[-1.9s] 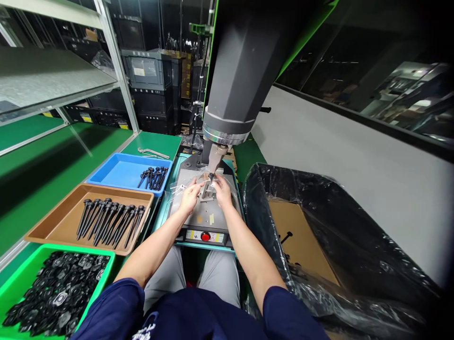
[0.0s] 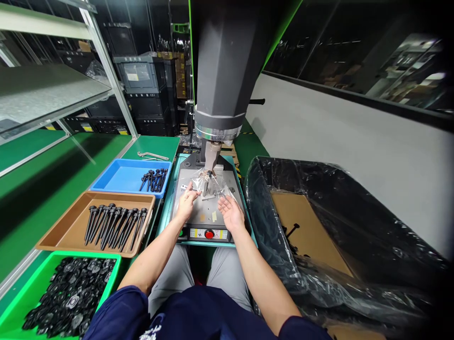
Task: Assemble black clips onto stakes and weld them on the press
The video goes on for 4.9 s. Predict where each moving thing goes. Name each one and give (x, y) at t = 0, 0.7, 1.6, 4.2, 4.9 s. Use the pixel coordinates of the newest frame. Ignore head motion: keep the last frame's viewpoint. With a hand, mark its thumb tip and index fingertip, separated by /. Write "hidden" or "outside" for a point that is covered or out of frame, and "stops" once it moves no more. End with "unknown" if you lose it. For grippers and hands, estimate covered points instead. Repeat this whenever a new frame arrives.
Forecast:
left hand: (195, 192)/(200, 195) (194, 193)/(198, 195) (176, 231)/(167, 223) (201, 187)/(206, 188) (201, 179)/(206, 178)
right hand: (229, 197)/(226, 196) (232, 201)/(225, 201) (239, 237)/(250, 231) (201, 199)/(199, 196) (210, 174)/(209, 171)

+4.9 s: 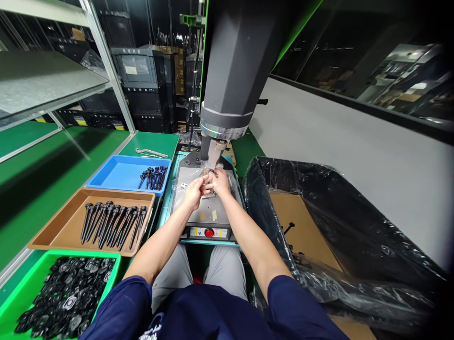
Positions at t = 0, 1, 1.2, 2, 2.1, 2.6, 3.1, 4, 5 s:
black stake with round clip head: (211, 177) (216, 224) (219, 226) (212, 224) (211, 224) (203, 223) (202, 223) (88, 211) (80, 222)
left hand: (204, 177)/(208, 177) (207, 185)/(211, 186) (209, 191)/(210, 192) (210, 229)/(209, 228) (210, 229)/(208, 229) (205, 226)/(203, 225) (203, 227)/(201, 224) (91, 221)/(89, 218) (83, 228)/(85, 222)
right hand: (211, 173)/(210, 170) (218, 206)/(217, 209) (221, 208)/(219, 206) (205, 228)/(211, 220) (205, 227)/(210, 219) (211, 230)/(206, 229) (203, 242)/(204, 246) (196, 254)/(197, 252) (195, 255)/(196, 254)

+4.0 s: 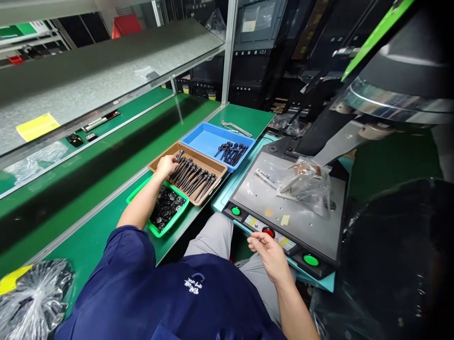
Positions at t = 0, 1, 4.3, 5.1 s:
round black clip: hidden hidden (262, 271) (263, 238)
left hand: (177, 165)/(177, 163) (171, 168)/(173, 165) (263, 277)/(266, 269) (265, 238)/(263, 236)

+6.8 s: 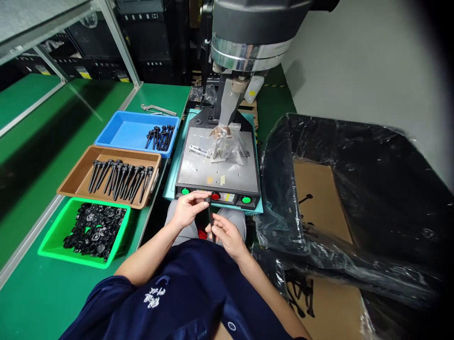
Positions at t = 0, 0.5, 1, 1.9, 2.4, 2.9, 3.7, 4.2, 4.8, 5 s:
black plastic stake: (211, 222) (217, 224) (220, 217) hidden hidden (224, 143) (222, 139) (221, 142) (216, 145) (216, 144)
round black clip: (209, 199) (216, 204) (219, 198) hidden hidden (226, 136) (227, 132) (225, 134) stops
clear plastic film: (227, 145) (227, 145) (227, 145) (227, 144) (224, 140) (221, 136) (217, 129) (216, 130) (227, 136) (228, 137)
left hand: (208, 205)/(208, 198) (218, 209)/(218, 204) (217, 175)/(211, 166) (219, 145)/(222, 144) (213, 150)/(225, 150) (210, 145)/(213, 141) (211, 140)/(216, 135) (211, 140)/(216, 136) (205, 146)/(213, 146) (207, 146)/(213, 144)
right hand: (211, 225)/(208, 214) (218, 205)/(213, 203) (220, 199)/(217, 198) unknown

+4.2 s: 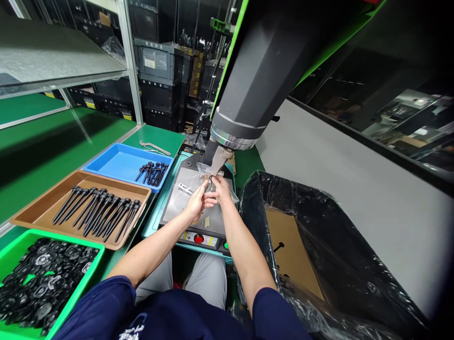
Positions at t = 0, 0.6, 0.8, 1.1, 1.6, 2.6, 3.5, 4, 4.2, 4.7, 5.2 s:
clear plastic film: (208, 176) (216, 181) (217, 183) (217, 182) (226, 187) (213, 189) stops
left hand: (204, 184)/(208, 181) (197, 188)/(204, 189) (199, 188)/(205, 188) (199, 189)/(205, 191) (199, 190)/(206, 192) (196, 190)/(201, 192) (165, 232)/(160, 222) (166, 228)/(160, 222) (166, 229)/(160, 222) (165, 229)/(160, 222) (200, 207)/(200, 206)
right hand: (213, 177)/(211, 175) (222, 183)/(222, 178) (223, 185)/(221, 181) (222, 187)/(221, 183) (225, 189)/(224, 186) (212, 224)/(214, 217) (230, 245)/(240, 238) (230, 245)/(238, 237) (229, 246)/(238, 236) (229, 246)/(239, 236) (223, 232)/(221, 224)

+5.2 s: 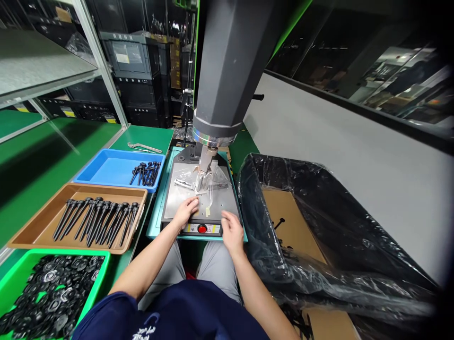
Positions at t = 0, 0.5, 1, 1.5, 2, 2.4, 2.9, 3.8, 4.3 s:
black plastic stake: (201, 178) (201, 178) (201, 178) (203, 179) (203, 179) (208, 192) (203, 217) (197, 226) (195, 232)
round black clip: (205, 170) (205, 170) (205, 170) (206, 170) (207, 169) (212, 186) (206, 204) (202, 216) (197, 222)
clear plastic film: (205, 179) (205, 179) (201, 180) (193, 179) (193, 180) (196, 181) (199, 182) (207, 181) (207, 181)
left hand: (198, 199)/(198, 198) (183, 181)/(188, 182) (186, 179)/(187, 178) (188, 177)/(188, 177) (188, 174)/(188, 175) (186, 180)/(186, 180) (182, 184)/(181, 185) (198, 236)/(196, 232) (198, 243)/(198, 240)
right hand: (224, 219)/(221, 212) (195, 203)/(191, 195) (210, 189)/(220, 177) (204, 175)/(208, 166) (205, 168)/(206, 163) (207, 186)/(209, 182) (203, 204)/(205, 202) (201, 219)/(199, 210) (196, 222)/(192, 217)

